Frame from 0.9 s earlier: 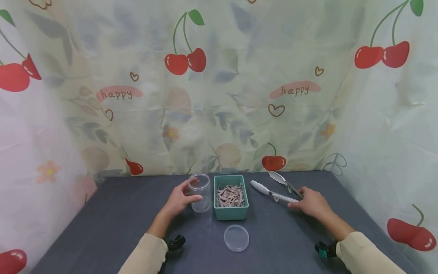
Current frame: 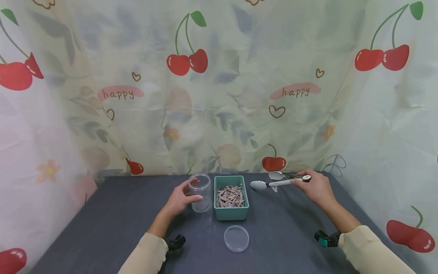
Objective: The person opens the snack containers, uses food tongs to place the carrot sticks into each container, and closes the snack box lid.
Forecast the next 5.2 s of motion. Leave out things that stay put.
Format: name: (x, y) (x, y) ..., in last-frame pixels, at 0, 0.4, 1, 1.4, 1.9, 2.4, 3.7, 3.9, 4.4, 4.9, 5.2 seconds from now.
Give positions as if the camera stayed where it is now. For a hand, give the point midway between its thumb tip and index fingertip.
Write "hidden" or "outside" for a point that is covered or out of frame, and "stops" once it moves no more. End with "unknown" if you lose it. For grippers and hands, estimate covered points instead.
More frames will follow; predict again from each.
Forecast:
white and steel food tongs: (281, 180) (281, 175) (278, 162) (269, 161) (256, 170) (249, 180) (250, 180) (250, 180) (250, 180) (248, 182) (248, 183)
right hand: (291, 176) (290, 168) (290, 151) (281, 150) (269, 157) (259, 164) (247, 174) (247, 174) (249, 173) (247, 177) (248, 179)

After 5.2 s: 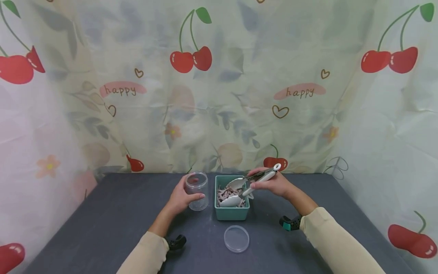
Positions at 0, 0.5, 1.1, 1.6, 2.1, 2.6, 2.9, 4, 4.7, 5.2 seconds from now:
white and steel food tongs: (250, 183) (251, 182) (253, 180) (256, 177) (256, 179) (254, 180) (251, 182) (251, 182) (257, 174) (258, 166)
bunch of pale purple snack sticks: hidden hidden hidden hidden hidden hidden hidden (229, 193) (230, 183) (228, 175)
right hand: (250, 179) (250, 177) (252, 176) (255, 174) (255, 175) (254, 176) (250, 179) (249, 177) (255, 171) (256, 162)

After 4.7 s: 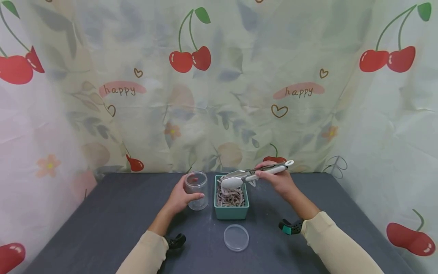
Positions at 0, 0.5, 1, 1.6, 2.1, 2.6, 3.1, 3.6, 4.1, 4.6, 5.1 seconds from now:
white and steel food tongs: (256, 174) (257, 165) (248, 158) (232, 164) (230, 167) (230, 167) (237, 164) (250, 162) (258, 168) (259, 176) (255, 180)
bunch of pale purple snack sticks: (229, 183) (228, 174) (216, 166) (202, 173) (199, 179) (198, 184) (199, 205) stops
right hand: (254, 170) (256, 162) (247, 155) (231, 161) (229, 165) (229, 164) (236, 160) (250, 159) (258, 166) (259, 173) (255, 176)

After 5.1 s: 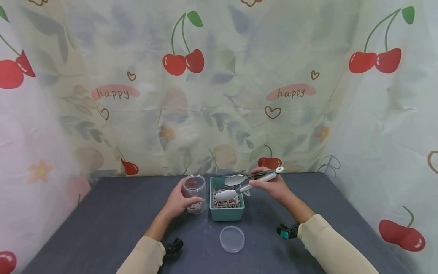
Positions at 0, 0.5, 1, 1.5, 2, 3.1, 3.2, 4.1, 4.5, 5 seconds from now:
white and steel food tongs: (250, 181) (245, 186) (246, 183) (248, 182) (250, 176) (250, 166) (250, 166) (230, 161) (224, 166) (224, 168)
bunch of pale purple snack sticks: hidden hidden (224, 193) (224, 192) (224, 185) (221, 171) (221, 171) (201, 168) (196, 174) (195, 203)
right hand: (250, 177) (244, 181) (244, 178) (245, 177) (249, 173) (248, 162) (248, 162) (230, 158) (223, 163) (223, 165)

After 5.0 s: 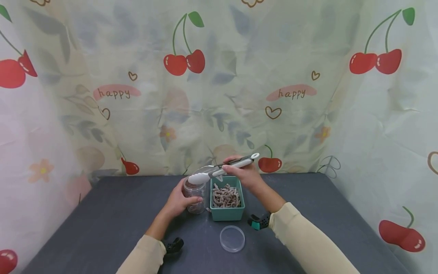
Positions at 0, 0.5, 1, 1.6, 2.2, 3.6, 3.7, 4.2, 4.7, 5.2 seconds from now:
white and steel food tongs: (224, 167) (233, 163) (246, 163) (251, 172) (249, 182) (243, 182) stops
right hand: (224, 165) (233, 159) (245, 160) (251, 168) (248, 176) (242, 176) (242, 175) (243, 175) (241, 178) (244, 177)

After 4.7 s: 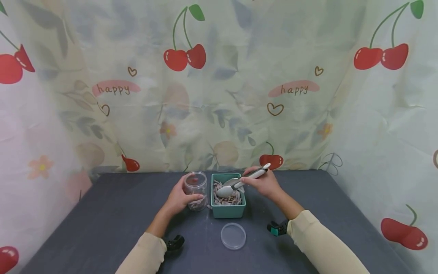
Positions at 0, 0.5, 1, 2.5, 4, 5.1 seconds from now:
white and steel food tongs: (244, 180) (247, 180) (250, 176) (234, 154) (225, 167) (222, 165)
bunch of pale purple snack sticks: (224, 190) (224, 186) (225, 181) (204, 158) (196, 175) (195, 182)
right hand: (242, 176) (245, 174) (249, 170) (233, 150) (223, 163) (221, 161)

